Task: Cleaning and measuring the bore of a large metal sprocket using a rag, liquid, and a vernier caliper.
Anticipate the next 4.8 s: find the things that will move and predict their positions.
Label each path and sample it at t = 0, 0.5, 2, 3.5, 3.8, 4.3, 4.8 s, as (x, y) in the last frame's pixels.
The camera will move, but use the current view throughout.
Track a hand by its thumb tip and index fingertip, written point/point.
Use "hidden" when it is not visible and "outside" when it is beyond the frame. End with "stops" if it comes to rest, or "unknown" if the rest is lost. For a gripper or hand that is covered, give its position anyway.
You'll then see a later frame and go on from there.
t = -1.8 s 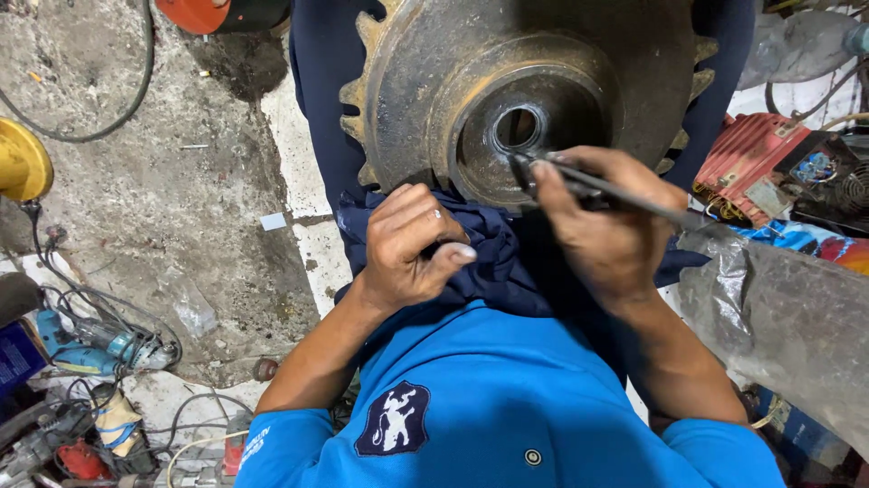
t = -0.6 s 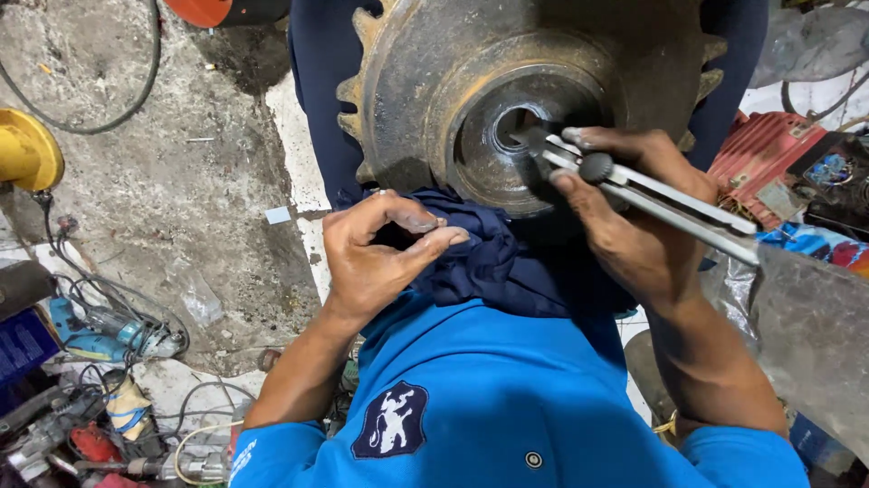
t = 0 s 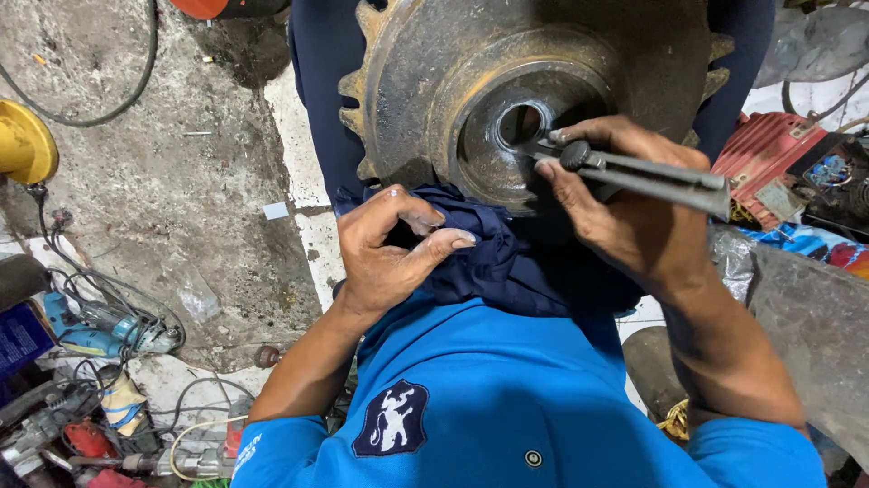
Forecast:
metal utility knife: (627, 172) (648, 141) (585, 194) (502, 244) (564, 195) (678, 194) (646, 306)
large navy rag: (492, 258) (491, 259) (493, 266) (469, 260) (487, 262) (492, 264) (479, 281)
left hand: (474, 241)/(438, 224) (468, 236)/(439, 225) (464, 224)/(440, 221) (458, 222)/(440, 220) (448, 220)/(441, 217) (452, 258)/(451, 218) (458, 264)/(453, 235)
right hand: (543, 161)/(563, 138) (548, 149)/(564, 120) (568, 153)/(548, 139) (500, 206)/(499, 188) (556, 188)/(543, 164) (600, 204)/(630, 176) (525, 292)/(553, 281)

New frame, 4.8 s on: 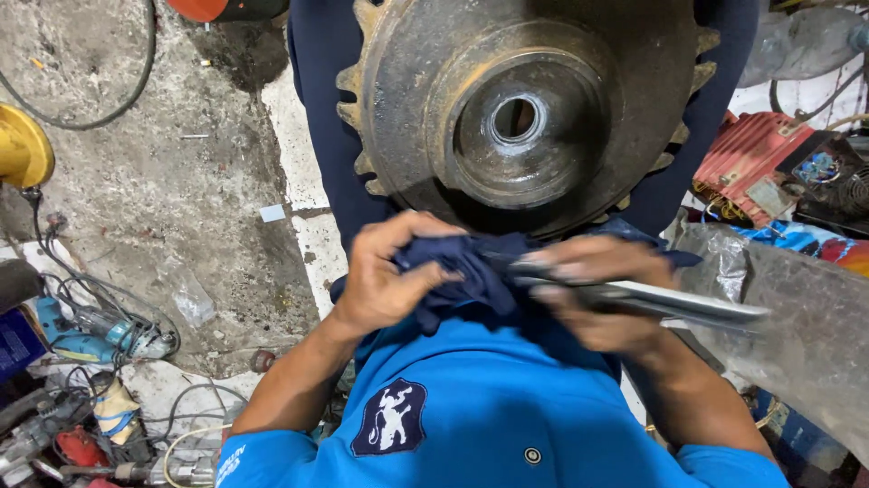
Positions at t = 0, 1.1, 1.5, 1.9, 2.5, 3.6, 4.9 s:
metal utility knife: (638, 296) (551, 228) (528, 234) (550, 234) (611, 197) (602, 217) (587, 217)
large navy rag: (475, 274) (484, 238) stops
left hand: (454, 256)/(450, 229) (451, 194)/(447, 155) (452, 191)/(448, 153) (449, 192)/(447, 153) (444, 193)/(443, 159) stops
right hand: (520, 285)/(547, 273) (528, 171)/(538, 179) (515, 167)/(522, 176) (515, 170)/(521, 171) (568, 173)/(550, 151) (555, 182)/(535, 166) (547, 164)/(559, 162)

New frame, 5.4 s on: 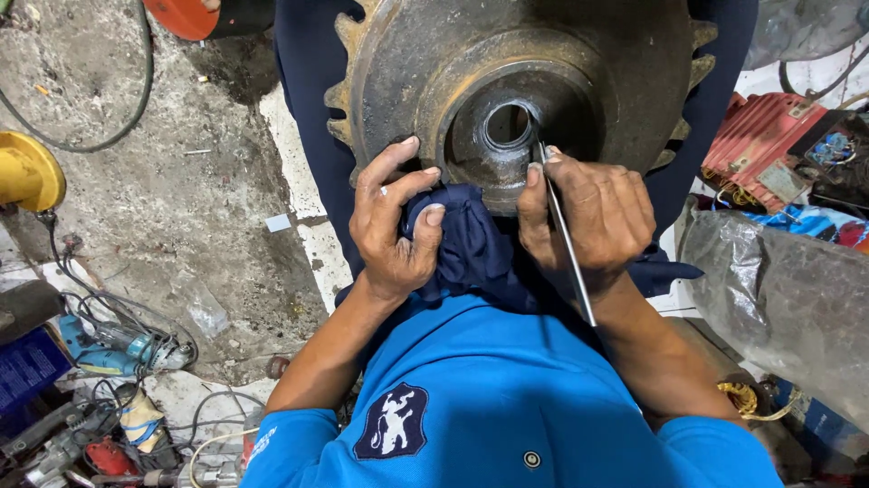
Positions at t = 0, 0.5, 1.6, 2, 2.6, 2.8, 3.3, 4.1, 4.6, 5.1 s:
metal utility knife: (563, 228) (525, 232) (572, 234) (557, 232) (716, 209) (703, 229) (741, 209) (587, 210) (561, 226) (590, 204)
large navy rag: (478, 251) (476, 252) (478, 251) (481, 251) (497, 261) (509, 273) (513, 274) (495, 270) (493, 269) (488, 267)
left hand: (434, 208)/(436, 174) (435, 210)/(435, 174) (434, 209)/(435, 174) (434, 208)/(435, 175) (441, 209)/(433, 187) (482, 238)/(454, 181) (471, 255)/(464, 242) (455, 243)/(471, 211) (453, 238)/(470, 212) (452, 236)/(469, 212)
right hand: (533, 170)/(544, 165) (509, 171)/(513, 170) (512, 184)/(515, 179) (516, 172)/(525, 165) (662, 186)/(688, 174) (624, 221)/(648, 205) (677, 206)/(726, 189) (529, 162)/(558, 170) (521, 171)/(541, 190) (539, 171)/(573, 195)

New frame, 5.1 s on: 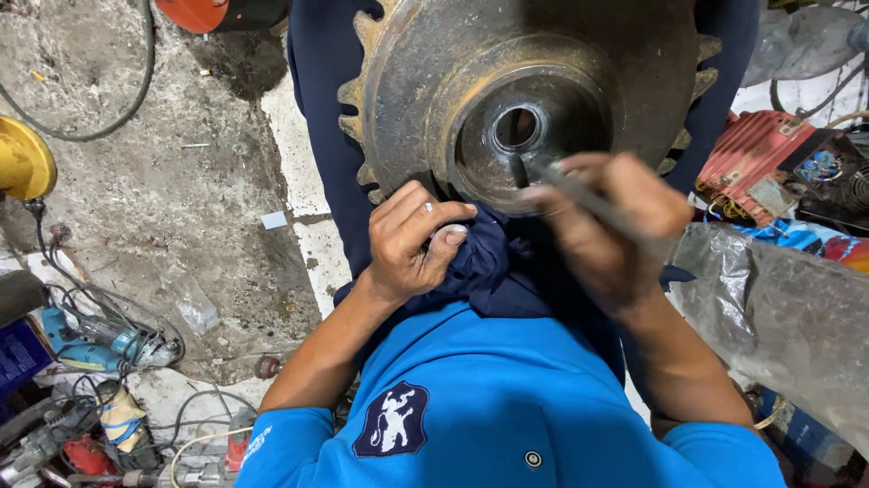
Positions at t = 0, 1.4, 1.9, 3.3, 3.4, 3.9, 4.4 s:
large rusty metal sprocket: (523, 88) (520, 87) (519, 88) (528, 93) (531, 92) (548, 100) (548, 100)
metal utility knife: (597, 207) (617, 196) (609, 200) (777, 179) (766, 190) (769, 239) (823, 212)
large navy rag: (496, 266) (512, 263) (512, 263) (526, 271) (530, 271) (536, 276) (499, 175)
left hand: (462, 233)/(477, 212) (494, 284)/(461, 258) (492, 278)/(465, 252) (483, 288)/(468, 226) (487, 278)/(470, 228) (489, 270)/(473, 248) (572, 171)/(563, 121)
right hand: (549, 173)/(580, 198) (545, 163)/(568, 144) (535, 175)/(555, 152) (756, 194)/(784, 156) (726, 201)/(766, 162) (819, 212)/(758, 208) (775, 187)/(740, 196)

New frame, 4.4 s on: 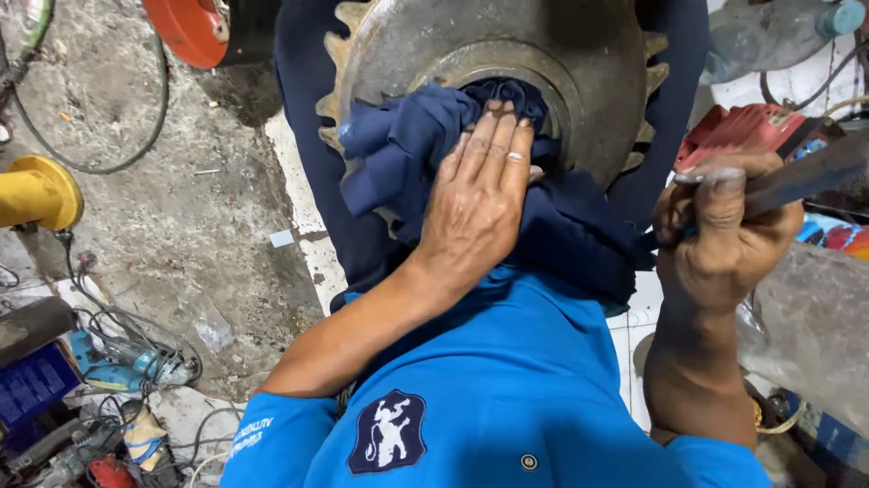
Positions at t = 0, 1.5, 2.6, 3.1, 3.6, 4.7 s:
metal utility knife: (771, 190) (783, 200) (719, 236) (709, 248) (734, 211) hidden
large navy rag: (468, 176) (431, 217) (536, 269) (515, 280) (495, 282) (521, 241)
left hand: (538, 168)/(525, 122) (486, 249)/(487, 264) (555, 284)/(507, 272) (579, 252)/(592, 246) (609, 262)/(617, 188) (539, 86)/(536, 90)
right hand: (721, 168)/(696, 181) (728, 191)/(697, 189) (654, 239)/(658, 229) (624, 267)/(641, 252) (638, 229)/(646, 207) (636, 183)/(637, 186)

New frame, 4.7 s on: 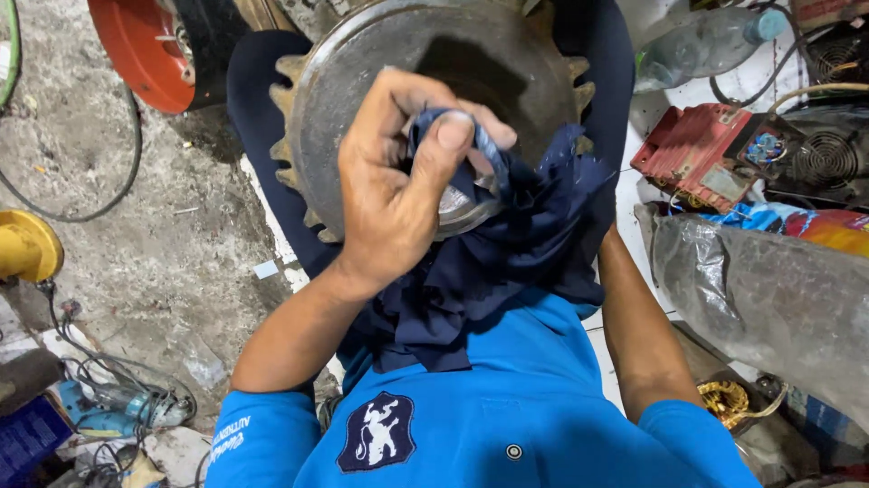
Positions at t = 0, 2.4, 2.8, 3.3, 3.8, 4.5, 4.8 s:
large rusty metal sprocket: (434, 102) (434, 102) (434, 102) (430, 97) (434, 79) (436, 86) (434, 87)
large navy rag: (482, 258) (326, 192) (479, 211) (443, 270) (383, 303) stops
small navy cloth scrap: (489, 152) (381, 35) (500, 61) (457, 104) stops
left hand: (456, 125)/(460, 125) outside (446, 269)/(447, 219) (440, 310)/(436, 276) (361, 178)/(369, 164) (367, 186)/(376, 172) (371, 192)/(373, 177)
right hand: (606, 185)/(607, 187) (408, 33)/(441, 32) (532, 81)/(541, 72) (448, 166)/(422, 154) (408, 154)/(405, 144) (424, 151)/(421, 140) (435, 165)/(428, 148)

